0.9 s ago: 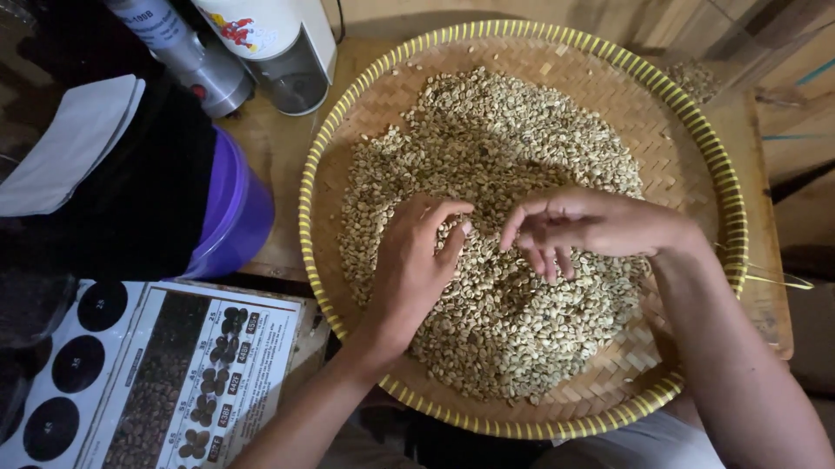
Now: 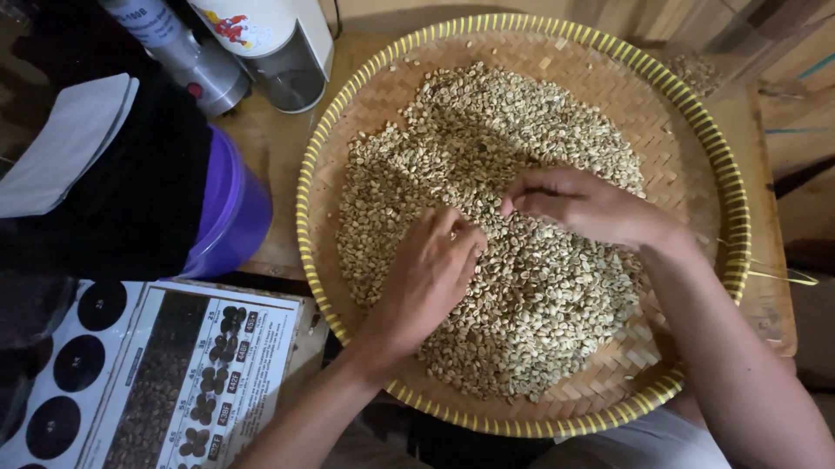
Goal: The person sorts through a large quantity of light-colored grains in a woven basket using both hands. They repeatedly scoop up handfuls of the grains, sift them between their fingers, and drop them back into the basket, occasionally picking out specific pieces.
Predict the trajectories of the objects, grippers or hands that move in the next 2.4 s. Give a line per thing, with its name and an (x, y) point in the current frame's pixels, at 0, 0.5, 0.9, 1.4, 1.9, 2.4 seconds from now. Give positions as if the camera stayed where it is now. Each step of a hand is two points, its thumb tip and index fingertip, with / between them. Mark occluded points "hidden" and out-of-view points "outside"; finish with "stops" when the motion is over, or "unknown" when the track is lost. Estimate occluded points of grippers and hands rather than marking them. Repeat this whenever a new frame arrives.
left hand: (471, 250)/(478, 248) (447, 234)/(458, 227) (451, 235)/(456, 231) (457, 247)/(462, 240) stops
right hand: (521, 196)/(504, 212) (519, 213)/(501, 199) (510, 234)/(493, 222) (498, 243)/(484, 230) (508, 234)/(492, 219) (510, 256)/(489, 237)

